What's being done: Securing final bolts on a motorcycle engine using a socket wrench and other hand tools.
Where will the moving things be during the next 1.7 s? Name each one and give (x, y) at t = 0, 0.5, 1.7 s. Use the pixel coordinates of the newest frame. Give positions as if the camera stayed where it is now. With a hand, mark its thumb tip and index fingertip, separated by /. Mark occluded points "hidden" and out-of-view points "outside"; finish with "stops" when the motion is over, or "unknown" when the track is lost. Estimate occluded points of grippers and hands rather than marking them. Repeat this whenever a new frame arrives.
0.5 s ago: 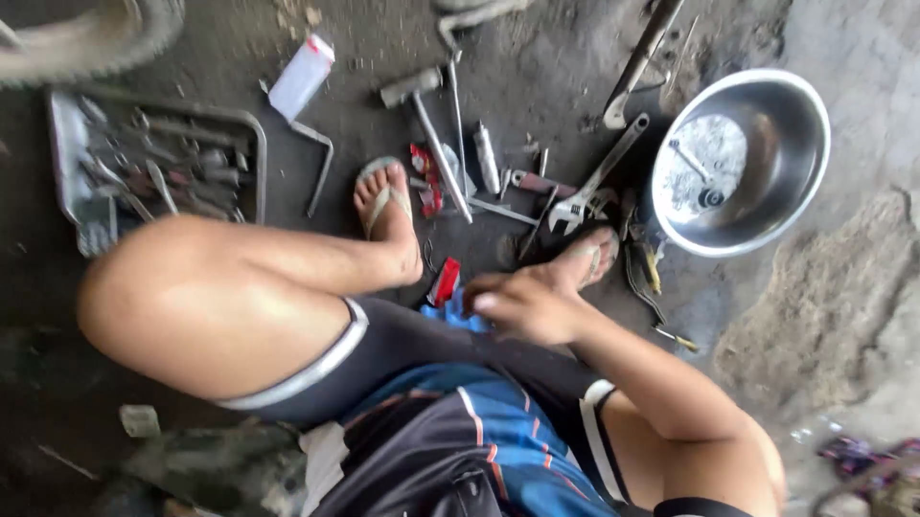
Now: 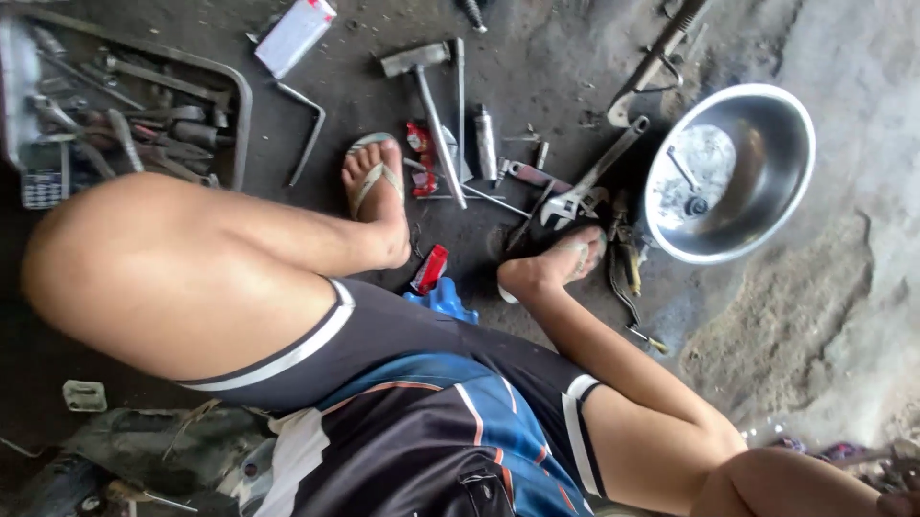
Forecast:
right hand: (519, 222)/(570, 241) (523, 259)/(586, 260) (611, 249)/(615, 253)

